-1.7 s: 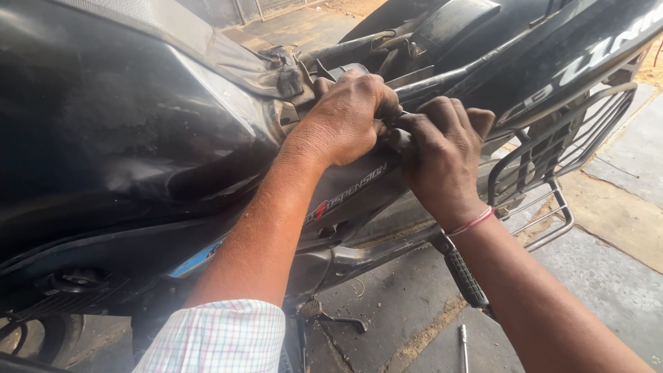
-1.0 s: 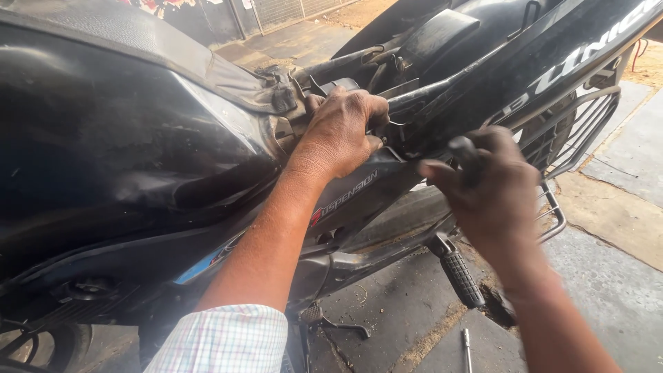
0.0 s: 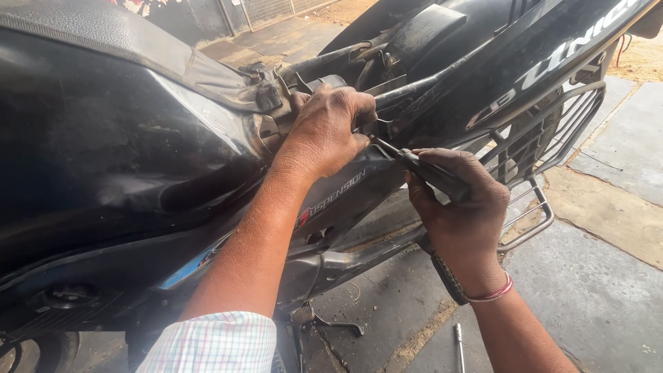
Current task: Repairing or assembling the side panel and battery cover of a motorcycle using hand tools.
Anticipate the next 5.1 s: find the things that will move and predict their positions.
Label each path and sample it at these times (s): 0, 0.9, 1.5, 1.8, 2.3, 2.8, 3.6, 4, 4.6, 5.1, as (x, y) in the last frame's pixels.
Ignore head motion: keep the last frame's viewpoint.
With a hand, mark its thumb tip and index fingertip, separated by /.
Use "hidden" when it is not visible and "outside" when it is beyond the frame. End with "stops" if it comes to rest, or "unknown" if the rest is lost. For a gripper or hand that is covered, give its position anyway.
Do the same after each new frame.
black-handled screwdriver: (425, 170) (420, 160) (405, 168) (396, 166) (399, 161) (407, 156) (393, 158) (373, 152) stops
left hand: (367, 145)/(369, 129) (359, 134)/(370, 130) (354, 135)/(370, 126) (353, 136)/(372, 130) (345, 135)/(370, 133) (347, 134)/(370, 133) (351, 130)/(371, 124) (361, 119)/(351, 119) (363, 118)/(349, 107) (367, 123)/(356, 116)
right hand: (409, 181)/(419, 155) (409, 169)/(437, 156) (395, 174)/(422, 170) (404, 173)/(427, 166) (394, 167)/(420, 160) (399, 170)/(429, 161) (390, 170)/(414, 164) (400, 160)/(416, 160) (381, 162)/(407, 165) (379, 155)/(402, 169)

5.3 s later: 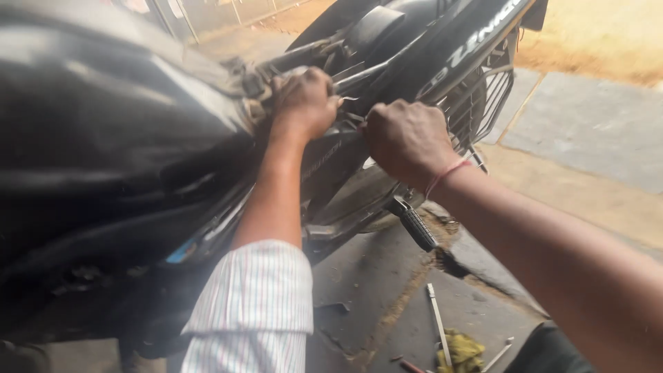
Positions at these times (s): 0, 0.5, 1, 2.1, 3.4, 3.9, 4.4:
black-handled screwdriver: (362, 122) (428, 153) (462, 155) hidden hidden hidden hidden
left hand: (341, 98)/(333, 95) (407, 147)/(407, 138) (425, 146)/(425, 139) (435, 130)/(433, 120) (430, 127)/(424, 120) (425, 126)/(417, 121) (441, 137)/(434, 129)
right hand: (363, 124)/(383, 137) (423, 159)/(423, 148) (459, 147)/(466, 140) (439, 165)/(430, 154) (439, 169)/(427, 160) (432, 171)/(426, 162) (436, 167)/(430, 159)

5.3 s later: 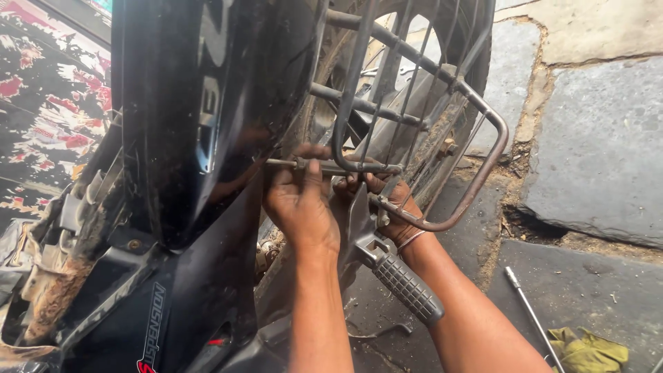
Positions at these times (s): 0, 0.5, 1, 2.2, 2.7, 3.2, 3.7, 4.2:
left hand: (320, 160)/(307, 151) (317, 155)/(302, 146) (319, 151)/(309, 147) (291, 162)/(288, 148) (274, 164)/(284, 160) (279, 152)/(291, 148) (274, 127)/(279, 167) (284, 132)/(288, 143)
right hand: (365, 173)/(350, 159) (488, 187)/(482, 190) (330, 200)/(354, 170) (344, 197)/(353, 184) (341, 201)/(351, 189) (349, 202)/(357, 187) (343, 211)/(353, 193) (342, 216)/(344, 189)

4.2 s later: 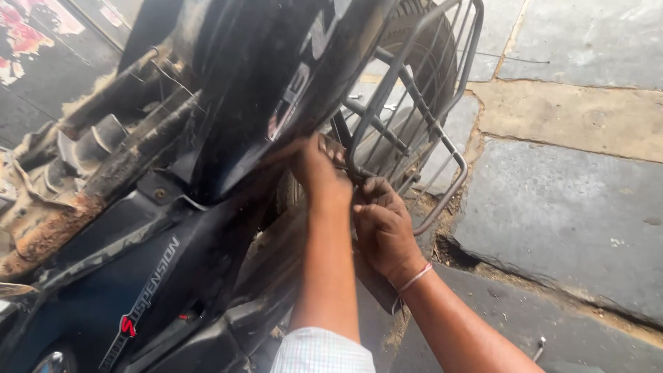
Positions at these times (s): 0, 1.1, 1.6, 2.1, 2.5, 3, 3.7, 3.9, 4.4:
left hand: (314, 130)/(315, 141) (323, 136)/(316, 167) (295, 134)/(300, 133) (320, 128)/(312, 160) (320, 133)/(319, 144) (317, 131)/(311, 159) (320, 131)/(311, 161) (319, 130)/(312, 161) (325, 133)/(326, 150)
right hand: (358, 211)/(364, 189) (359, 217)/(367, 203) (350, 212)/(359, 204) (352, 217)/(362, 204) (351, 213)/(360, 201) (349, 215)/(358, 201) (353, 218)/(361, 204) stops

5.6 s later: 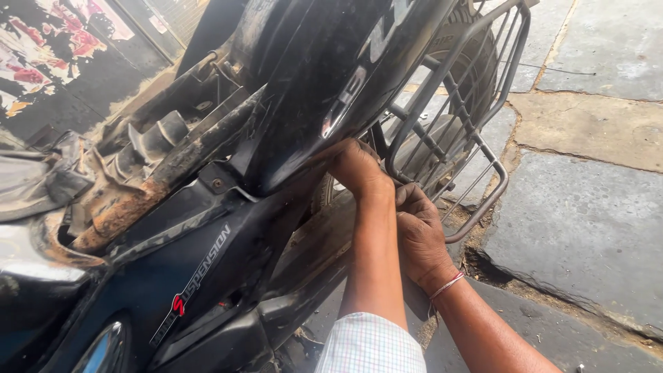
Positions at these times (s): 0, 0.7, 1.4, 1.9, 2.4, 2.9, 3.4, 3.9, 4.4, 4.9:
black-handled screwdriver: hidden hidden hidden hidden hidden (268, 329) (191, 297) (153, 287) (129, 304) (90, 300)
left hand: (348, 136)/(351, 133) (360, 135)/(358, 151) (358, 133)/(354, 151) (360, 142)/(357, 152) (354, 178)/(369, 196) (218, 319)/(226, 271) (173, 314)/(185, 253) (163, 326)/(177, 259) outside outside
right hand: (387, 214)/(397, 202) (390, 216)/(401, 202) (386, 216)/(397, 201) (388, 218)/(398, 202) (395, 225)/(401, 211) (283, 364)/(267, 316) (190, 335)/(161, 297) (166, 319)/(174, 280) (141, 322)/(166, 294) (93, 320)/(166, 320)

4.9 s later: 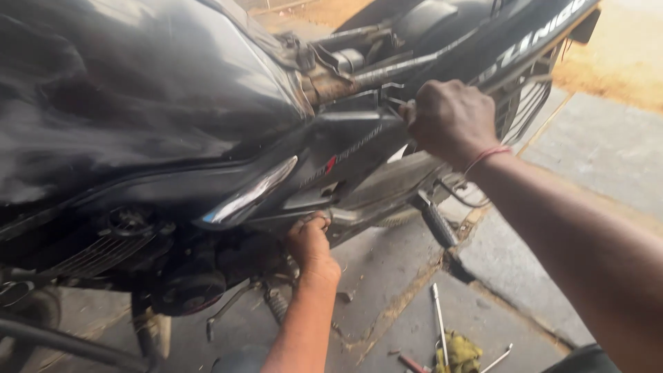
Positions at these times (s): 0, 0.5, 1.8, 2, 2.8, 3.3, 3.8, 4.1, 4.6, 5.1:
black-handled screwdriver: (402, 105) (366, 218) (364, 215) (367, 216) (381, 220) (371, 216) (363, 204) (364, 209) (374, 204) hidden
left hand: (324, 216)/(324, 212) (347, 209)/(351, 208) (355, 206)/(352, 205) (355, 202)/(354, 205) (354, 197)/(351, 199) (356, 199)/(357, 202) (351, 199)/(358, 201) (353, 201)/(358, 204) (353, 200)/(370, 208) (344, 193)/(354, 216)
right hand: (402, 112)/(423, 126) (367, 229)/(368, 221) (364, 225)/(373, 212) (369, 218)/(372, 222) (378, 225)/(385, 216) (374, 219)/(374, 210) (365, 223)/(371, 211) (364, 213)/(374, 217) (353, 207)/(376, 186) (349, 213)/(374, 182)

